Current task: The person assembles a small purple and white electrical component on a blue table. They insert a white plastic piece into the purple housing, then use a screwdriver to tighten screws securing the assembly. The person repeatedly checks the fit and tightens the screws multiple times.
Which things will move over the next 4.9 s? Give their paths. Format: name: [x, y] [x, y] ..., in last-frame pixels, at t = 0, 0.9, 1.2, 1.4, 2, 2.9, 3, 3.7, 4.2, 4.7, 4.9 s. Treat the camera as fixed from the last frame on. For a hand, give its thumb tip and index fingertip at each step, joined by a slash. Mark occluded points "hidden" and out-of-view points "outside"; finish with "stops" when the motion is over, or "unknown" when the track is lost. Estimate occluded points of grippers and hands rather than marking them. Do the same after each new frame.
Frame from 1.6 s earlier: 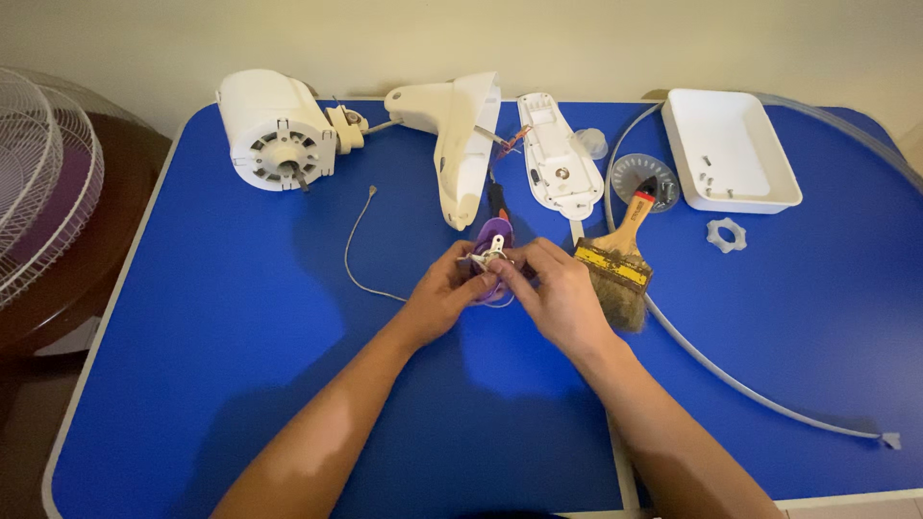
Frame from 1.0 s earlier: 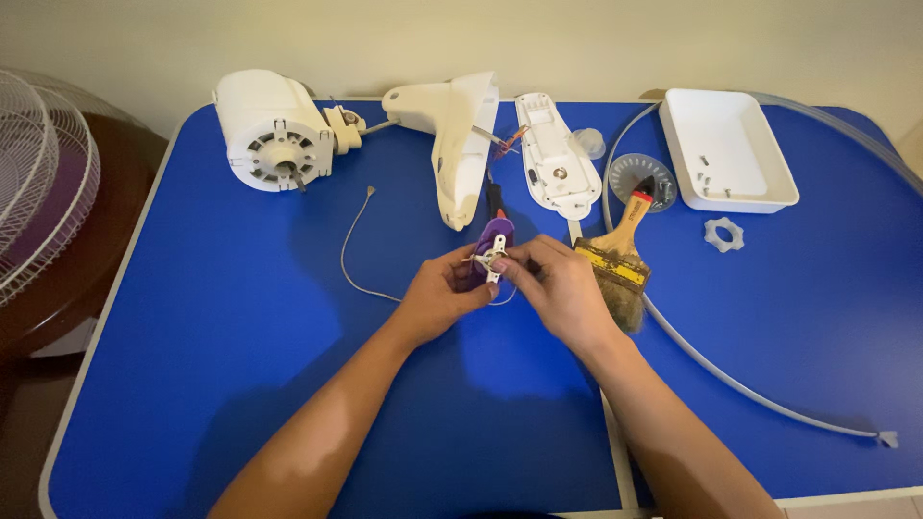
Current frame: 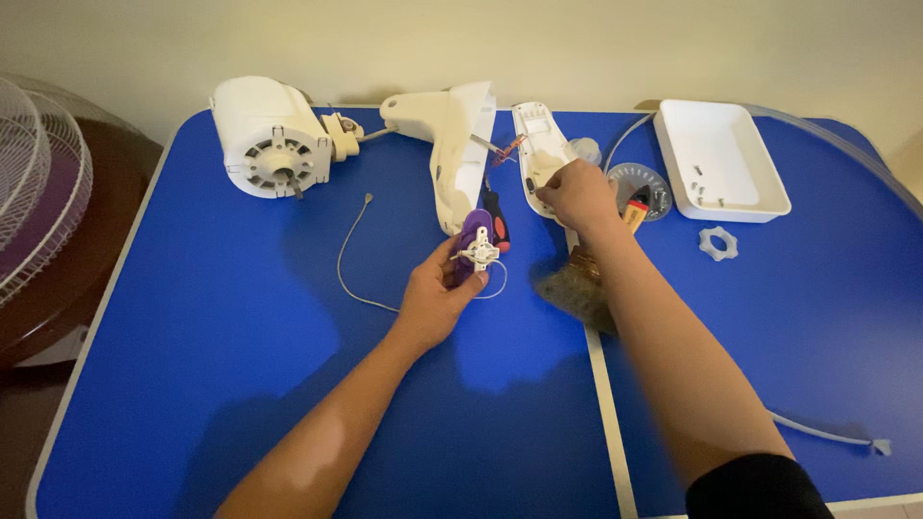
purple housing with white pull-cord switch: [477, 247] [479, 251] [483, 258] [483, 256] [483, 259] [489, 262] stops
left hand: [484, 278]/[474, 235] [485, 282]/[477, 236] [490, 286]/[479, 239] [490, 286]/[478, 238] [489, 285]/[472, 233] [501, 296]/[474, 237] [497, 289]/[478, 236] [480, 275]/[473, 237] stops
right hand: [540, 198]/[551, 194] [503, 247]/[506, 241] [505, 250]/[507, 244] [506, 251]/[510, 244] [509, 253]/[511, 248] [508, 254]/[513, 249] [510, 252]/[514, 247] [504, 256]/[508, 256] stops

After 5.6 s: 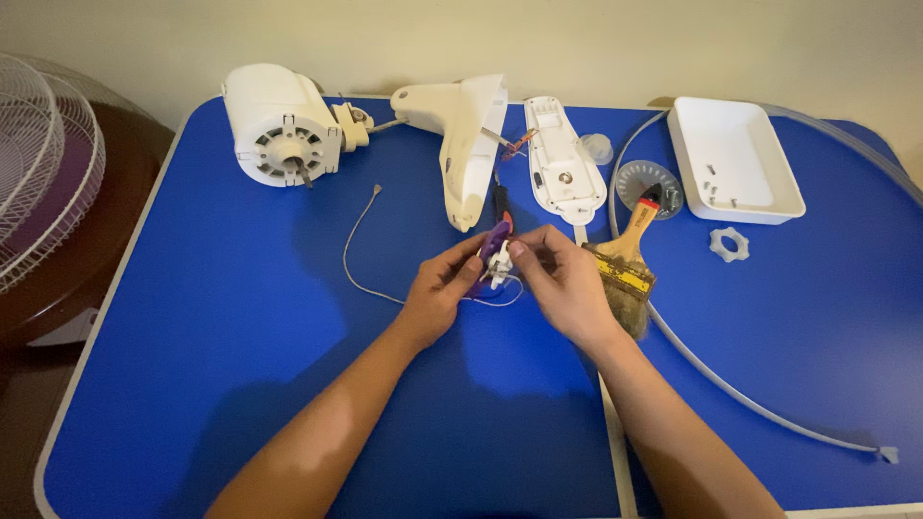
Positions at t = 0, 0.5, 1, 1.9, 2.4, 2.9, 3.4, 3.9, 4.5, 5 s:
purple housing with white pull-cord switch: [493, 257] [488, 254] [495, 244] [504, 256] [507, 256] [511, 253] [513, 243] [514, 242] [496, 259] [496, 257]
left hand: [481, 260]/[493, 237] [467, 251]/[487, 231] [482, 261]/[489, 228] [505, 291]/[486, 239] [506, 294]/[490, 239] [505, 293]/[491, 237] [504, 289]/[487, 231] [504, 292]/[484, 232] [487, 281]/[493, 226] [492, 278]/[502, 242]
right hand: [512, 246]/[511, 249] [519, 243]/[515, 241] [495, 262]/[501, 249] [521, 265]/[504, 244] [520, 263]/[503, 245] [526, 261]/[509, 246] [527, 238]/[530, 249] [528, 237]/[536, 249] [500, 274]/[509, 265] [503, 270]/[511, 264]

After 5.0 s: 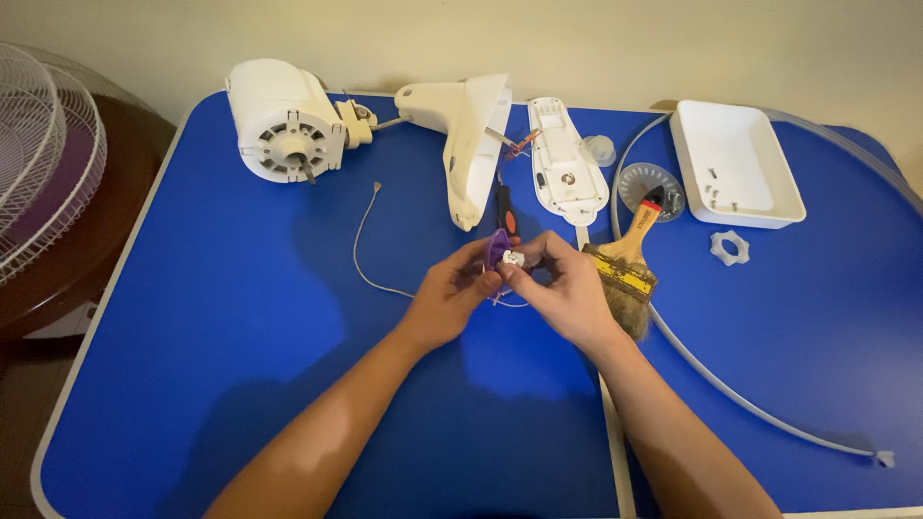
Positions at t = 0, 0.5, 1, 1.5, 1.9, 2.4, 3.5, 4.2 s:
right hand: [507, 269]/[516, 263] [511, 268]/[518, 264] [509, 270]/[513, 247] [511, 263]/[511, 248] stops

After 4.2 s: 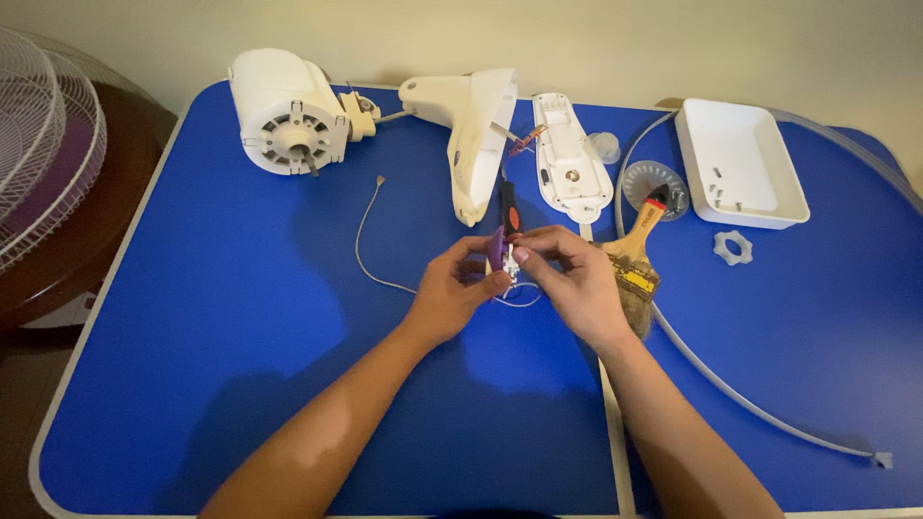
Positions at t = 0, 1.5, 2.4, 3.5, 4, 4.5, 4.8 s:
purple housing with white pull-cord switch: [500, 255] [443, 214] [462, 217] stops
black and red screwdriver: [509, 199] [507, 192] [598, 212] [599, 226] stops
left hand: [509, 277]/[502, 246] [444, 220]/[448, 204] [461, 227]/[461, 210] [457, 227]/[463, 211] [457, 228]/[463, 213] [460, 232]/[464, 213] [464, 235]/[462, 216]
right hand: [520, 253]/[515, 249] [495, 213]/[520, 214] [661, 206]/[648, 225] [665, 216]/[656, 235] [666, 218]/[659, 234] [662, 218]/[653, 231] [661, 219]/[659, 206]

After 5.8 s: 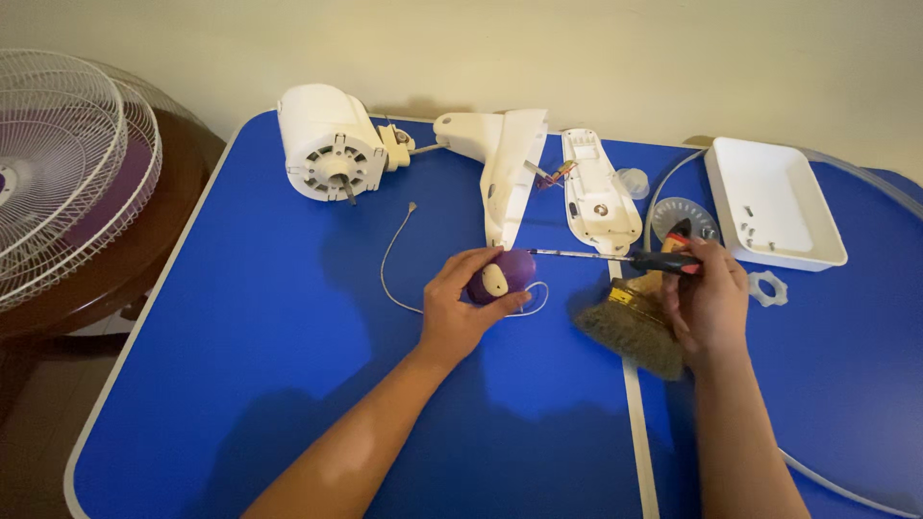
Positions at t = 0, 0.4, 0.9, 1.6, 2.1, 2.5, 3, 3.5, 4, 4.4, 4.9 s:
purple housing with white pull-cord switch: [503, 277] [490, 258] [495, 261] [498, 262] [498, 259] [496, 261] stops
black and red screwdriver: [632, 259] [639, 262] [631, 263] [631, 263] [631, 260] [632, 261] [622, 254] [615, 256] stops
left hand: [524, 298]/[499, 248] [494, 270]/[495, 241] [497, 273]/[499, 241] [498, 273]/[500, 243] [500, 274]/[499, 244] [502, 274]/[500, 243] [499, 269]/[491, 237] [496, 268]/[487, 232] [493, 269]/[485, 233] [495, 271]/[488, 236] [497, 277]/[489, 239]
right hand: [699, 240]/[686, 256] [713, 241]/[699, 258] [707, 238]/[693, 259] [704, 240]/[693, 259] [703, 240]/[691, 257] [712, 237]/[699, 257] [704, 248]/[696, 245] [709, 238]/[683, 235] [722, 237]/[675, 267] [713, 238]/[666, 257] [726, 240]/[673, 252]

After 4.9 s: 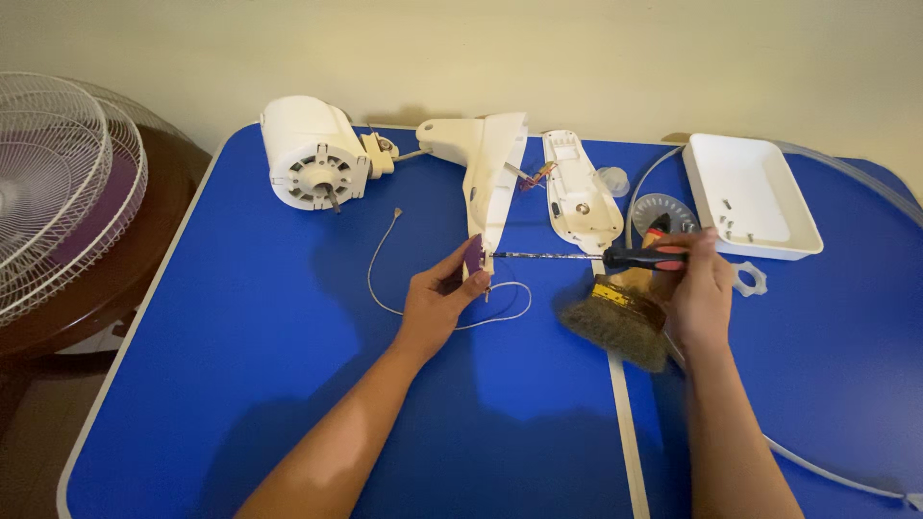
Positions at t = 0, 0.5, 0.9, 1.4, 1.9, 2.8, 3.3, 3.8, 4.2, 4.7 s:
left hand: [485, 277]/[478, 240] [487, 276]/[478, 241] [489, 278]/[480, 242] [488, 277]/[481, 240] [488, 279]/[482, 242] [489, 281]/[481, 244] [489, 285]/[479, 246] [490, 285]/[484, 245] [490, 283]/[482, 245] [462, 264]/[470, 240]
right hand: [709, 232]/[659, 245] [713, 236]/[660, 229] [712, 235]/[657, 240] [708, 239]/[665, 231] [708, 236]/[675, 227] [720, 232]/[664, 228] [722, 236]/[659, 231] [714, 235]/[672, 232] [700, 233]/[653, 237] [672, 239]/[638, 249]

